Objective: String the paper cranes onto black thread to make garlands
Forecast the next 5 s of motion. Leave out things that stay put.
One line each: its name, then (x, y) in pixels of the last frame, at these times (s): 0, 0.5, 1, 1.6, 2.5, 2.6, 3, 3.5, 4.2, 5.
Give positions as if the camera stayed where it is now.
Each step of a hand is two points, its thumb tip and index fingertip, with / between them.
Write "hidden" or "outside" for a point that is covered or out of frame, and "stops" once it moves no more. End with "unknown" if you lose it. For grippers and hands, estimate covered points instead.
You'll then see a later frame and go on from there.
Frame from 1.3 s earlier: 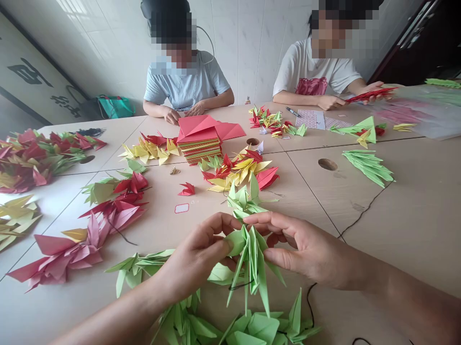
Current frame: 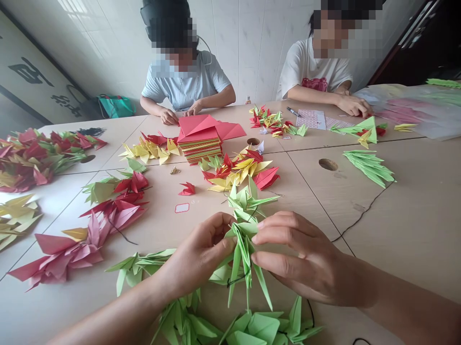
green paper crane garland on black thread: (245, 235) (245, 237) (246, 241) (247, 238) (249, 245) (249, 245) (251, 244) (252, 235) (253, 228) (253, 218)
left hand: (246, 236)/(238, 235) (243, 236)/(236, 235) (240, 230)/(238, 231) (244, 250)/(250, 248) (256, 262)/(226, 278) (254, 260)/(223, 277) (248, 248)/(244, 270) (260, 274)/(255, 241) (261, 282)/(256, 245) (248, 244)/(256, 248)
right hand: (271, 259)/(257, 264) (273, 278)/(261, 281) (286, 300)/(276, 312) (255, 247)/(250, 245) (256, 266)/(268, 273) (256, 267)/(270, 274) (258, 269)/(259, 266) (261, 252)/(268, 257) (269, 230)/(272, 245) (270, 255)/(250, 227)

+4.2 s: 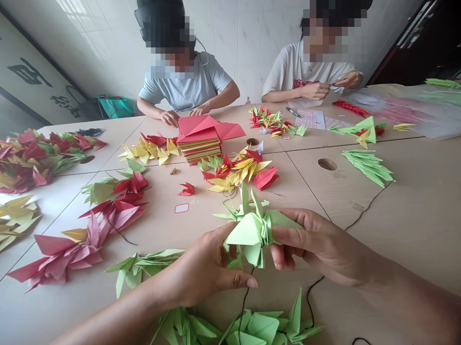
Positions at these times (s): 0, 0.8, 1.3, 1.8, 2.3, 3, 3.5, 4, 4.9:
green paper crane garland on black thread: (253, 228) (252, 218) (241, 225) (242, 232) (250, 241) (250, 244) (250, 245) (251, 242) (254, 243)
left hand: (261, 282)/(255, 245) (247, 244)/(256, 248) (241, 247)/(231, 259) (248, 249)/(235, 267) (248, 254)/(233, 275) (254, 268)/(234, 287) (254, 261)/(223, 280) (240, 233)/(235, 254) (247, 253)/(244, 260)
right hand: (269, 230)/(271, 245) (269, 255)/(249, 227) (257, 282)/(239, 231) (263, 273)/(241, 242) (259, 260)/(267, 260) (253, 269)/(280, 265) (251, 260)/(273, 269) (257, 243)/(278, 253) (267, 243)/(295, 257)

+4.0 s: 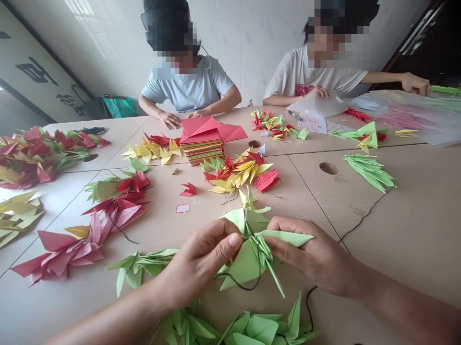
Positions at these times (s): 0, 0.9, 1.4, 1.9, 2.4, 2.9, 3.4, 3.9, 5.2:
green paper crane garland on black thread: (252, 243) (255, 244) (255, 239) (259, 242) (271, 263) (275, 253) (269, 229) (273, 247) (272, 239)
left hand: (242, 234)/(236, 255) (248, 254)/(245, 261) (263, 286)/(267, 293) (274, 332)/outside outside (243, 222)/(241, 210) (246, 218)/(245, 211) (235, 198)/(234, 193) (251, 224)/(249, 207)
right hand: (259, 245)/(279, 254) (268, 245)/(296, 259) (271, 244)/(293, 253) (284, 250)/(295, 261) (299, 272)/(301, 287) (300, 207)/(292, 221) (268, 190)/(249, 197) (278, 204)/(253, 214) (270, 201)/(265, 202)

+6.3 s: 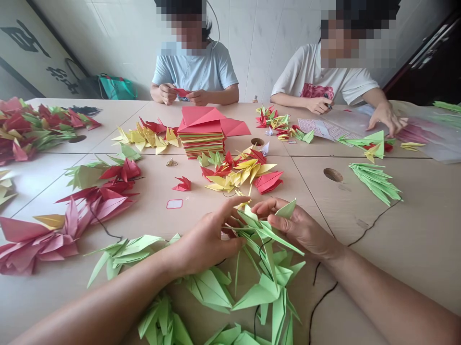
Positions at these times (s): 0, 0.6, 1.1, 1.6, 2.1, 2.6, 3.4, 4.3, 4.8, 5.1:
green paper crane garland on black thread: (269, 254) (275, 243) (275, 240) (270, 237) (263, 229) (265, 239) (254, 228) (243, 222) stops
left hand: (243, 241)/(252, 201) (248, 222)/(247, 198) (246, 254)/(258, 207) (246, 217)/(252, 210) (228, 197)/(232, 196) (246, 221)/(250, 208) (227, 198)/(221, 196) (219, 190)/(210, 188) (218, 191)/(211, 188) (225, 196)/(219, 193)
right hand: (268, 215)/(258, 214) (276, 213)/(265, 196) (278, 211)/(272, 202) (276, 212)/(267, 200) (273, 215)/(266, 202) (264, 225)/(254, 213) (263, 219)/(256, 205) (299, 269)/(251, 194) (282, 246)/(249, 202) (267, 212)/(272, 217)

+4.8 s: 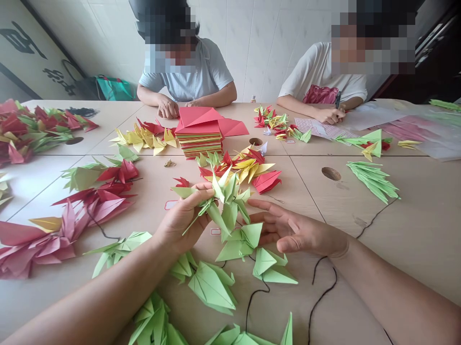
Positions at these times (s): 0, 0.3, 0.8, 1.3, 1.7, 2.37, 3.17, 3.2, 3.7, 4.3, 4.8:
green paper crane garland on black thread: (239, 225) (239, 225) (238, 244) (248, 256) (242, 265) (251, 273) (261, 271) (261, 271) (251, 255) (244, 256) (250, 246)
left hand: (216, 191)/(209, 189) (223, 196)/(217, 194) (233, 205)/(230, 201) (237, 217)/(239, 204) (235, 210)/(238, 202) (253, 225)/(246, 236) (258, 245)/(254, 230) (259, 244)/(254, 233) (243, 211)/(237, 216) (249, 215)/(237, 219) (247, 214)/(242, 214)
right hand: (280, 246)/(247, 202) (265, 212)/(270, 217) (259, 233)/(255, 241) (271, 215)/(249, 213) (279, 217)/(256, 243) (249, 239)/(248, 240) (252, 235)/(259, 237) (251, 238)/(259, 239) (258, 241)/(250, 217) (255, 252)/(243, 232) (264, 220)/(268, 228)

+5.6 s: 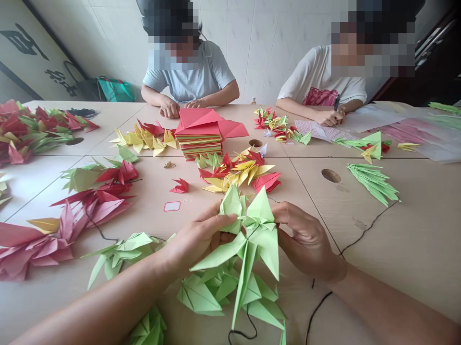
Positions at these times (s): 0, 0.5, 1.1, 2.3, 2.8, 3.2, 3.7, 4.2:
green paper crane garland on black thread: (249, 247) (244, 242) (245, 249) (254, 248) (272, 226) (275, 235) (278, 239) (273, 247)
left hand: (241, 216)/(247, 202) (249, 224)/(248, 210) (243, 232)/(255, 209) (237, 210)/(260, 215) unknown
right hand: (268, 224)/(259, 230) (270, 221)/(258, 225) (278, 208)/(270, 211) (268, 233)/(250, 218) (276, 208)/(272, 199) (270, 205)/(273, 211) (271, 199)/(273, 209) (263, 204)/(264, 220)

